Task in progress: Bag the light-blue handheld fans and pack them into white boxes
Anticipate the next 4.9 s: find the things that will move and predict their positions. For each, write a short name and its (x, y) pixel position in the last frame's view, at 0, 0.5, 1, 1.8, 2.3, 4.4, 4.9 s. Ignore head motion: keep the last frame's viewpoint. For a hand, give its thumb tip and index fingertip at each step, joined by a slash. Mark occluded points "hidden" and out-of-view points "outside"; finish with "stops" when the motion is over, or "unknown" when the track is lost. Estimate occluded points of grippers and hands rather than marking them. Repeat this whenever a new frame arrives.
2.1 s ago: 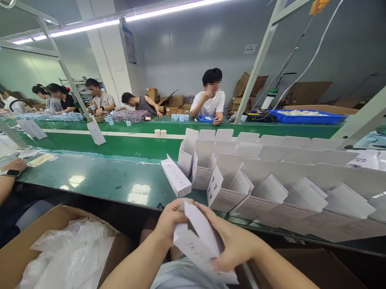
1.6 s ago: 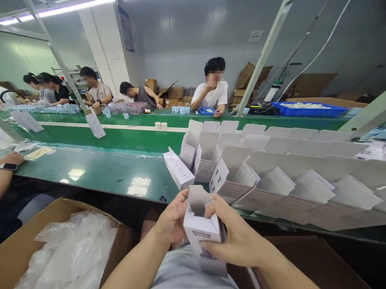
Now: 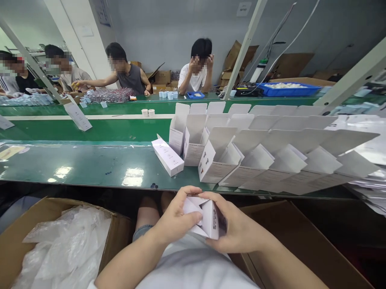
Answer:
white product box: (201, 217) (198, 218) (147, 205) (95, 191) (112, 194) hidden hidden
white product box: (168, 157) (168, 157) (168, 157) (135, 145) (142, 185) hidden hidden
white product box: hidden hidden hidden hidden hidden (384, 123) outside
left hand: (203, 215)/(200, 191) (177, 194)/(186, 181) unknown
right hand: (212, 236)/(196, 197) (208, 239)/(198, 193) (150, 210)/(141, 192) (133, 150)/(124, 144) (148, 194)/(137, 182) outside outside

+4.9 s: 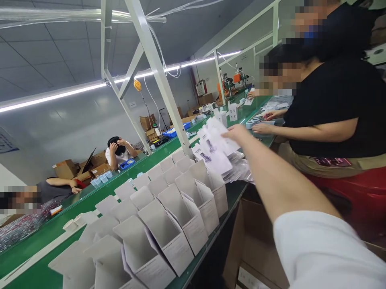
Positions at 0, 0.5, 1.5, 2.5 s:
white product box: (215, 147) outside outside outside
right hand: (220, 130)/(224, 130) outside unknown

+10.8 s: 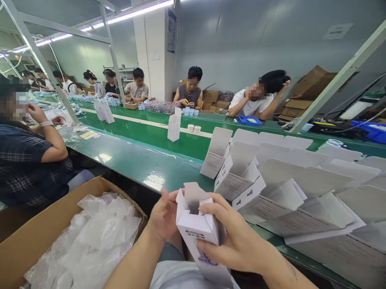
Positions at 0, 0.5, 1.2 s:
white product box: (202, 234) (199, 214) (198, 228)
left hand: (175, 196)/(193, 195) (186, 204)/(190, 197) (201, 222)/(193, 203)
right hand: (204, 238)/(197, 214) (192, 229)/(200, 193) (198, 243)/(194, 204)

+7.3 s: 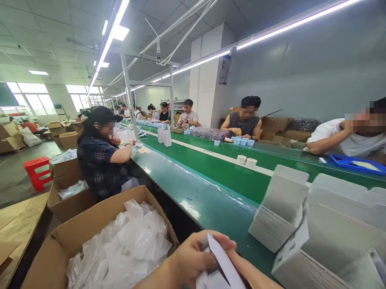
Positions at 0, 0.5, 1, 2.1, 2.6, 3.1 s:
white product box: (218, 269) (207, 246) (212, 253) (217, 256) (217, 264) (215, 243)
left hand: (220, 259)/(226, 240) (209, 232)/(206, 225) (198, 229)/(205, 219) (219, 250)/(214, 226) (215, 254)/(212, 229) (205, 234)/(223, 250)

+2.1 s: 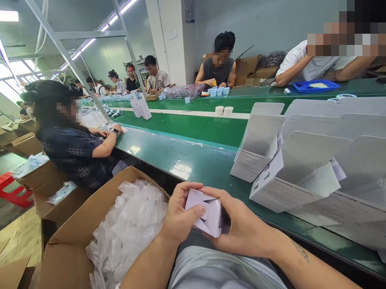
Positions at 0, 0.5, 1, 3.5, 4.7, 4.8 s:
white product box: (205, 213) (206, 220) (203, 201) hidden hidden hidden
white product box: hidden hidden hidden (277, 246) (223, 229) (222, 227)
left hand: (206, 208)/(199, 187) (203, 212)/(198, 190) (192, 198)/(211, 203) (241, 217)/(220, 186) (204, 224)/(219, 233) (202, 222)/(217, 233)
right hand: (212, 230)/(198, 191) (216, 238)/(194, 198) (216, 243)/(210, 241) (293, 264)/(294, 272) (246, 279)/(200, 192) (248, 281)/(197, 191)

